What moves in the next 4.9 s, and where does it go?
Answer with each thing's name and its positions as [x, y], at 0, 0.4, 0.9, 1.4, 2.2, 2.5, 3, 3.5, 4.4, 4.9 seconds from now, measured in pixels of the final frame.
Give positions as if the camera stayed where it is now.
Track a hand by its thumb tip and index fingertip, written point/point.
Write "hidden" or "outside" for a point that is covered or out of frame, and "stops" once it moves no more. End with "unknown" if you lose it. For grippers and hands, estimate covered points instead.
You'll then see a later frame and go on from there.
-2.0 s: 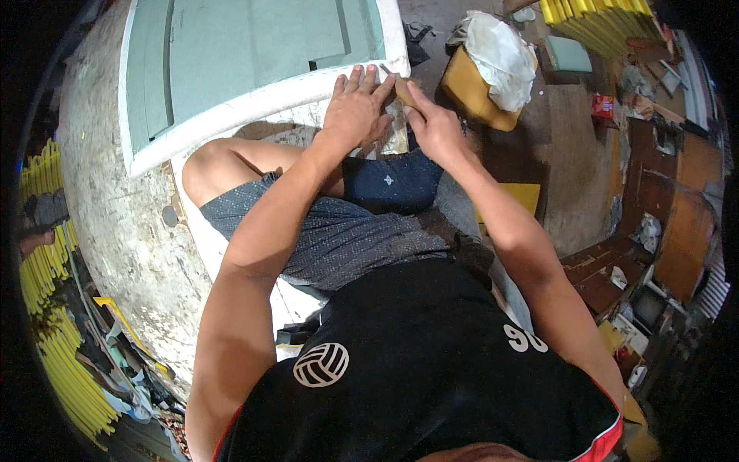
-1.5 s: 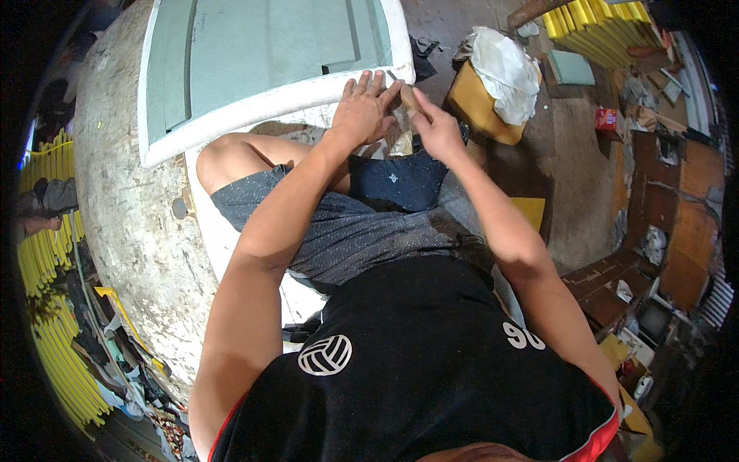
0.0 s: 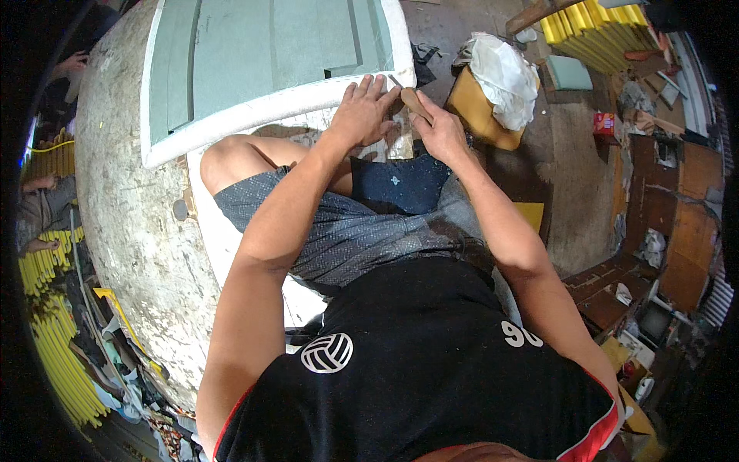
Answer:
wooden-handled staple remover tool: [412, 100] [411, 101] [411, 103] [409, 104] [403, 102] [400, 105] [406, 104] [394, 106] [418, 118] [418, 120]
right hand: [414, 117]/[420, 93] [415, 117]/[419, 92] [413, 121]/[420, 97] [409, 116]/[415, 100] [403, 104]/[413, 113] [407, 100]/[400, 123] [414, 94]/[400, 121] [406, 94]/[391, 121] [425, 126]/[427, 123] [418, 134]/[427, 120]

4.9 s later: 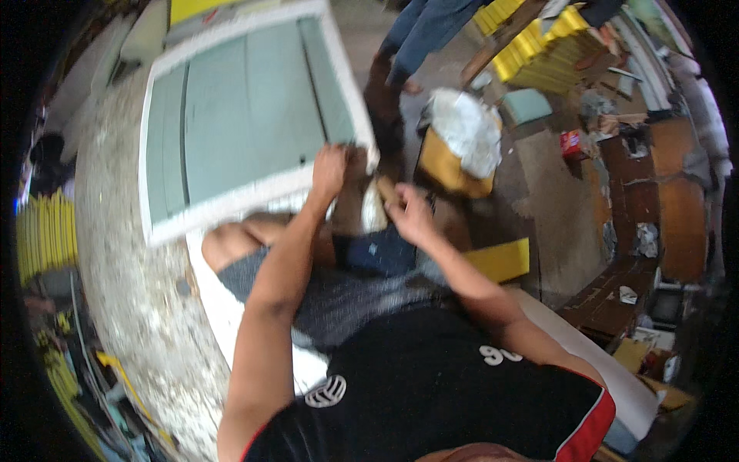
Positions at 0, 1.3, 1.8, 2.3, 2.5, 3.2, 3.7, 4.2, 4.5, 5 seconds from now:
wooden-handled staple remover tool: [387, 189] [374, 182] [373, 177] [372, 172] [375, 173] [371, 174] [373, 171] [374, 168] [371, 173] [367, 176]
left hand: [342, 159]/[345, 150] [339, 180]/[342, 161] [361, 194]/[354, 161] [366, 192]/[356, 159] [366, 191]/[357, 158] [360, 191]/[360, 159] [359, 188]/[360, 157] [361, 191]/[357, 158] [352, 194]/[346, 164] [348, 196]/[346, 165]
right hand: [388, 202]/[395, 188] [381, 195]/[384, 179] [376, 189]/[376, 172] [379, 183]/[377, 168] [382, 179]/[379, 167] [376, 188]/[372, 168] [378, 183]/[373, 163] [381, 186]/[371, 166] [372, 184]/[375, 170] [363, 182]/[374, 196]

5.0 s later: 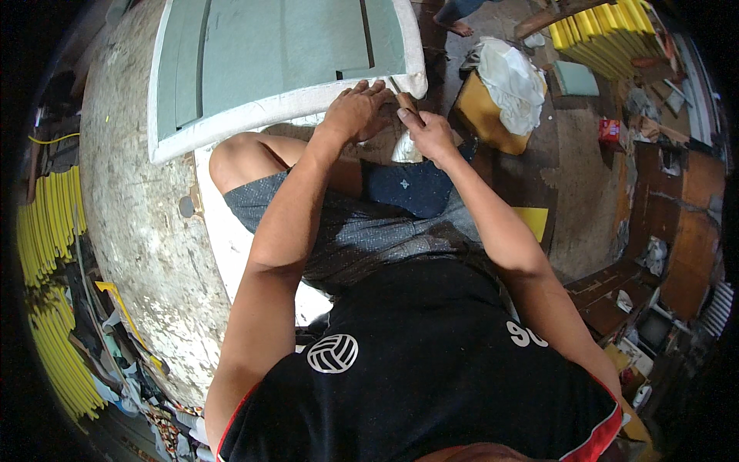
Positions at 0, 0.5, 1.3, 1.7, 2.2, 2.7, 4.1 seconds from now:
wooden-handled staple remover tool: [408, 105] [408, 110] [419, 105] [431, 111] [407, 120] [407, 103] [403, 104]
left hand: [383, 123]/[386, 89] [380, 122]/[387, 91] [373, 120]/[385, 90] [377, 94]/[386, 79] [377, 94]/[374, 90] [384, 125]/[377, 112] [384, 114]/[391, 84]
right hand: [403, 111]/[411, 127] [409, 102]/[404, 123] [434, 90]/[403, 109] [428, 126]/[438, 112] [415, 138]/[419, 121] [416, 118]/[416, 97] [405, 121]/[404, 95]

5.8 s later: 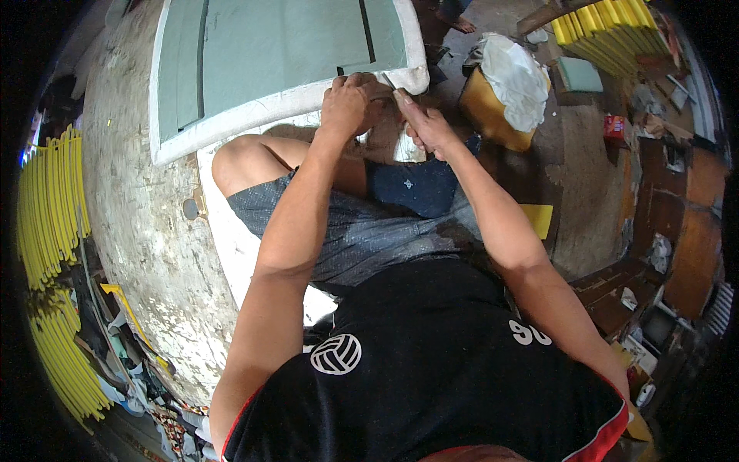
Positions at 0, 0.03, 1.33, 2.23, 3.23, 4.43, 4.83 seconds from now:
wooden-handled staple remover tool: [403, 103] [403, 102] [438, 120] [427, 117] [429, 113] [423, 108] [396, 101]
left hand: [374, 104]/[373, 82] [375, 104]/[373, 82] [379, 94]/[384, 67] [381, 81]/[385, 75] [391, 78]/[389, 71] [354, 105]/[346, 89] [342, 87]/[341, 69]
right hand: [405, 98]/[403, 122] [406, 97]/[403, 122] [446, 127]/[435, 140] [433, 121]/[429, 133] [434, 117]/[426, 132] [429, 127]/[437, 110] [401, 114]/[404, 96]

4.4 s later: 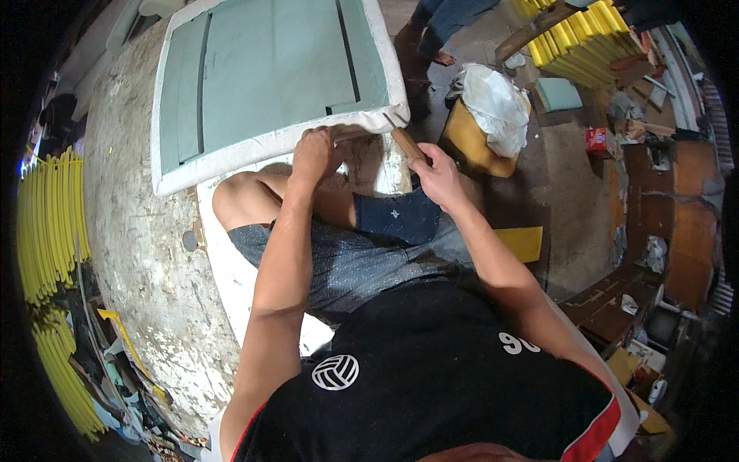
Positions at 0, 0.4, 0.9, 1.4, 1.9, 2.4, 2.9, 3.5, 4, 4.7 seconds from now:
wooden-handled staple remover tool: [405, 142] [381, 138] [380, 133] [380, 133] [375, 134] [379, 131] [379, 127] [372, 133] [373, 137] [370, 140]
left hand: [342, 143]/[334, 128] [331, 126]/[329, 109] [346, 131]/[330, 108] [346, 128]/[341, 114] [342, 122]/[335, 111] [352, 131]/[337, 107] [344, 126]/[336, 108] [347, 128]/[333, 105] [351, 129]/[333, 107] [353, 133]/[334, 108]
right hand: [412, 160]/[419, 143] [386, 149]/[388, 132] [385, 143]/[387, 129] [380, 131]/[387, 131] [383, 151]/[380, 127] [385, 148]/[379, 123] [389, 147]/[379, 119] [372, 139]/[384, 140] [375, 135]/[374, 156] [376, 134]/[367, 161]

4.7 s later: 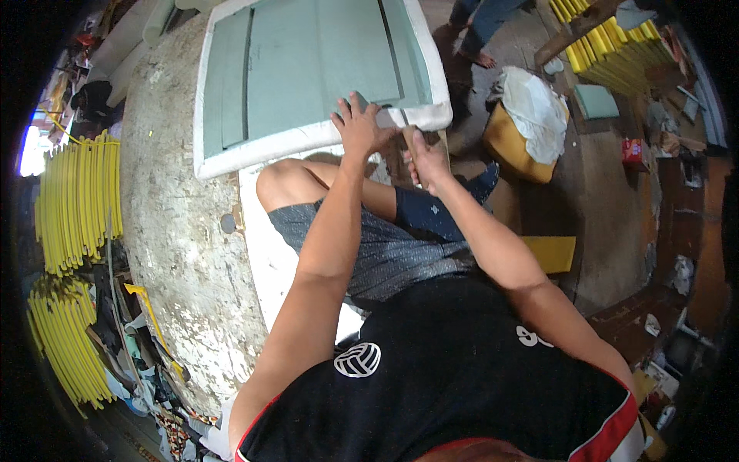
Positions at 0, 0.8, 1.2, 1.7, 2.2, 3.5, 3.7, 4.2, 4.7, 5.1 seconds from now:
wooden-handled staple remover tool: [411, 137] [410, 139] [410, 140] [410, 140] [410, 141] [442, 146] [425, 145] [411, 142] [410, 150] [413, 138]
left hand: [395, 130]/[376, 105] [393, 117]/[394, 108] [393, 118]/[395, 109] [394, 116]/[396, 108] [394, 115]/[397, 109] [400, 111]/[400, 106] [397, 110]/[396, 106] [389, 110]/[390, 104] [393, 111]/[393, 105] [386, 113]/[389, 103]
right hand: [417, 132]/[407, 158] [412, 132]/[405, 155] [411, 133]/[406, 151] [416, 133]/[407, 151] [413, 134]/[405, 149] [440, 152]/[437, 160] [427, 159]/[429, 150] [412, 150]/[414, 146] [409, 138]/[403, 133] [416, 152]/[422, 125]

